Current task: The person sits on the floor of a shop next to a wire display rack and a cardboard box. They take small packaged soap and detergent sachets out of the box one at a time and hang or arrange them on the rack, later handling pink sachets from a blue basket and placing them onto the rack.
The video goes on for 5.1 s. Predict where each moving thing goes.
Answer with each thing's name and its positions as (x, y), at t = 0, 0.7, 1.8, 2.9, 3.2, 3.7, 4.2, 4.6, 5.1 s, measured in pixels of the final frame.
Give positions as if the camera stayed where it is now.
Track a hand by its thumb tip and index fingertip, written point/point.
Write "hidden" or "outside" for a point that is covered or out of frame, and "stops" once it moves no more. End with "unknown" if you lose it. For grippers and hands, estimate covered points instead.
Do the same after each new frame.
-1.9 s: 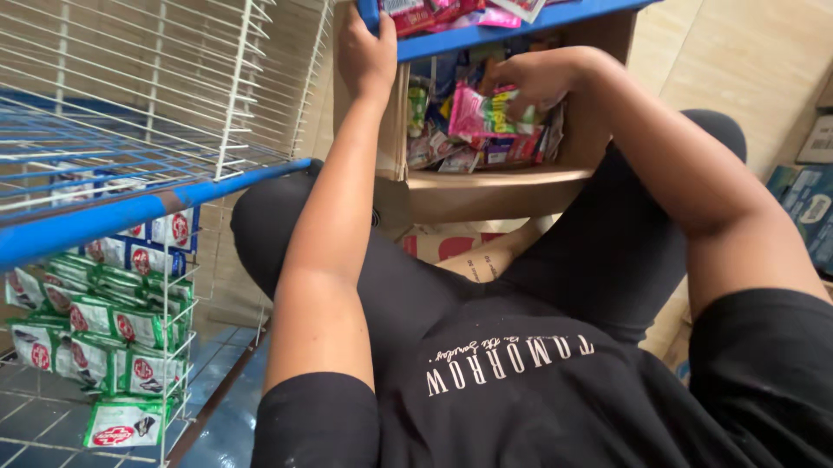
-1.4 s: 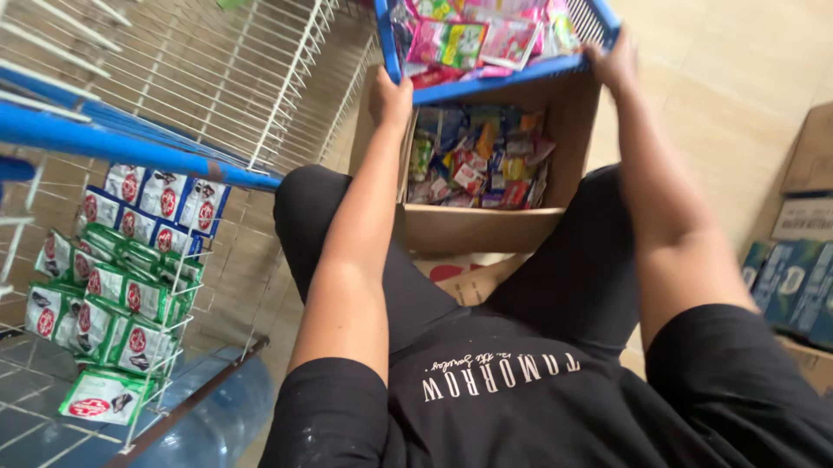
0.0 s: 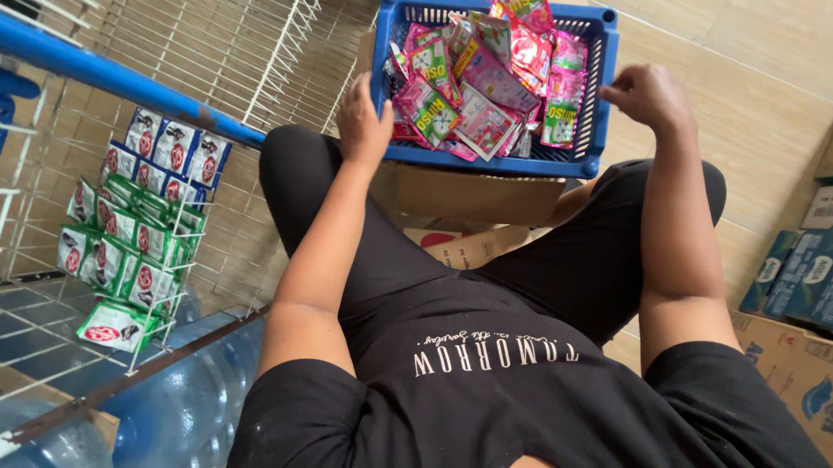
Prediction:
pink and green Rinso sachet: (427, 112) (427, 112) (427, 112) (427, 112) (427, 112) (478, 114) (489, 152) (490, 133) (499, 148)
pink and green Rinso sachet: (562, 109) (562, 109) (562, 109) (566, 88) (565, 82) (562, 73) stops
red So Klin sachet: (528, 47) (528, 47) (549, 42) (544, 50) stops
left hand: (391, 100)/(368, 67) (461, 137)/(465, 112) (463, 141)/(468, 120) (430, 95)/(415, 66) (398, 67)/(382, 67) (452, 107)/(456, 109) (461, 128)/(467, 137) (460, 129)/(464, 129) (475, 144)/(475, 144)
right hand: (592, 93)/(607, 92) (519, 89)/(523, 80) (567, 50)/(567, 37) (606, 70)/(611, 84) (607, 56)/(614, 60) (488, 140)/(494, 109) (489, 172)/(487, 165) (492, 148)/(482, 133) (491, 166)/(486, 148)

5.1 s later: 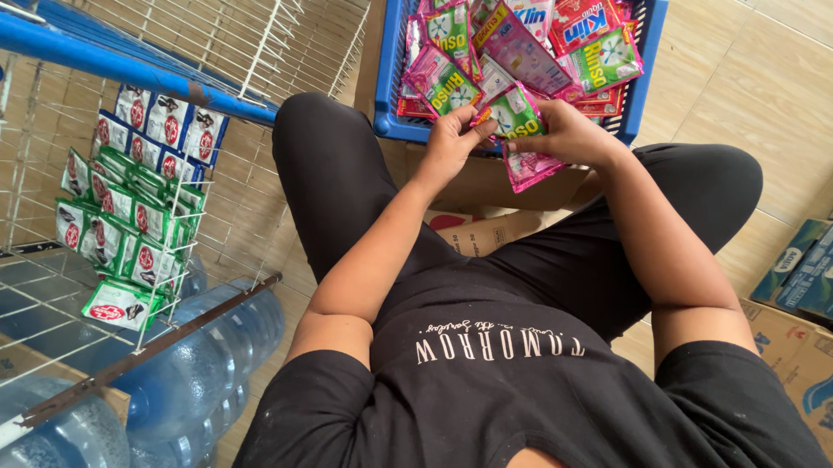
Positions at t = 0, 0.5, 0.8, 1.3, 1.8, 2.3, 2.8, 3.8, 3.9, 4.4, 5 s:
pink and green Rinso sachet: (522, 134) (532, 156) (529, 139) (593, 78) (569, 78) (515, 83) (488, 93) (550, 69) (550, 69) (545, 69) (535, 71)
pink and green Rinso sachet: (442, 83) (442, 83) (442, 83) (457, 95) (458, 83) (478, 107) (475, 95) hidden hidden hidden hidden
pink and green Rinso sachet: (449, 32) (449, 32) (449, 32) (449, 32) (449, 32) (449, 32) (449, 32) (456, 53) (462, 54) (464, 60) (494, 76)
left hand: (494, 123)/(494, 123) (493, 154)/(504, 153) (499, 139)/(505, 138) (458, 88)/(457, 53) (449, 88)/(444, 75) (484, 97)/(490, 90) (481, 96)/(487, 90) (459, 64)/(438, 45) (463, 66)/(443, 44) (460, 70)/(447, 50) (491, 97)/(489, 69)
right hand: (511, 150)/(506, 128) (528, 171)/(516, 160) (528, 154)/(517, 140) (590, 91)/(580, 63) (562, 103)/(555, 69) (506, 100)/(520, 66) (492, 121)/(499, 83) (555, 76)/(553, 53) (555, 77)/(553, 54) (549, 81)/(548, 59) (536, 82)/(538, 61)

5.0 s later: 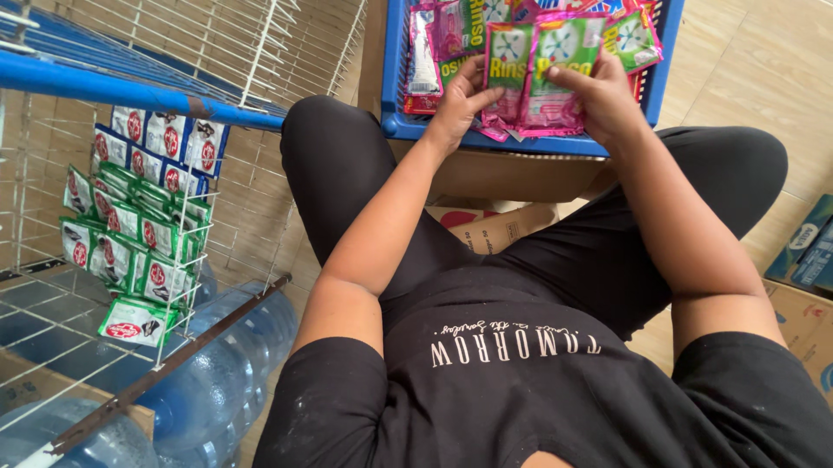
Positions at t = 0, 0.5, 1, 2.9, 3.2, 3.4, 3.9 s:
pink and green Rinso sachet: (561, 74) (558, 76) (644, 34) outside outside (363, 0) (371, 2)
pink and green Rinso sachet: (508, 70) (521, 69) (617, 16) hidden hidden hidden hidden
pink and green Rinso sachet: (485, 18) (485, 18) outside hidden hidden hidden hidden
bunch of mixed detergent sachets: (442, 70) (442, 70) (442, 70) (442, 70) (463, 79) (472, 83) (520, 56)
left hand: (501, 89)/(499, 58) (484, 71)/(496, 56) (490, 48)/outside outside outside outside outside
right hand: (551, 74)/(552, 50) (556, 69)/(554, 49) (664, 5)/outside unknown

